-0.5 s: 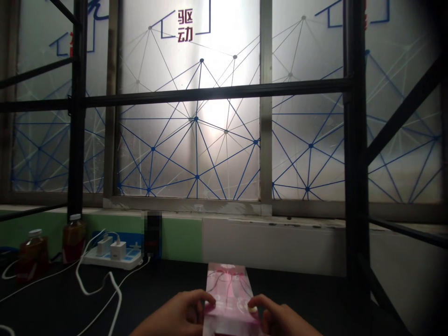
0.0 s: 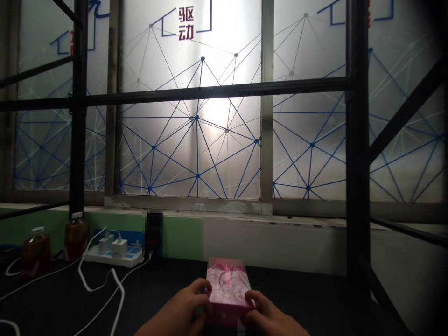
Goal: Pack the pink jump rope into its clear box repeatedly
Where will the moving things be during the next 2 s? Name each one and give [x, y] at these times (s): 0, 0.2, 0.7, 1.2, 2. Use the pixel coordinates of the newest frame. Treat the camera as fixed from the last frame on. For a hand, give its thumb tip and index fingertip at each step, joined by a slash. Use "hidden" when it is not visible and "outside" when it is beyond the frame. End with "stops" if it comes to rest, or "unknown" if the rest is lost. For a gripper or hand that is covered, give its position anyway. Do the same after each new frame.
clear box with pink jump rope: [228, 291] [230, 296] [234, 296] [234, 292] [232, 300]
left hand: [203, 320]/[213, 326] [205, 323]/[215, 318] [215, 303]/[214, 286] [214, 322]/[210, 268] [209, 313]/[214, 283]

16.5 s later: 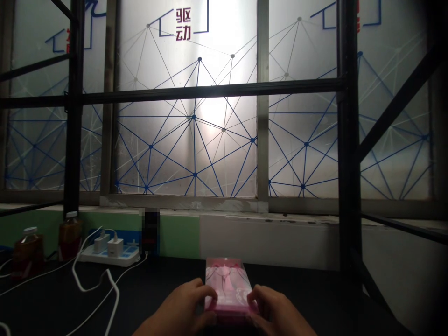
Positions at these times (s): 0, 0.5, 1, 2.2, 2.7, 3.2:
clear box with pink jump rope: [228, 292] [229, 292] [227, 288] [228, 293] [229, 277] [229, 294]
left hand: [212, 321]/[218, 306] [207, 326]/[216, 305] [204, 314]/[218, 309] [210, 293]/[208, 282] [211, 295]/[208, 265] [210, 300]/[212, 280]
right hand: [255, 318]/[249, 310] [258, 328]/[248, 310] [260, 314]/[242, 309] [250, 325]/[243, 293] [250, 314]/[248, 280] unknown

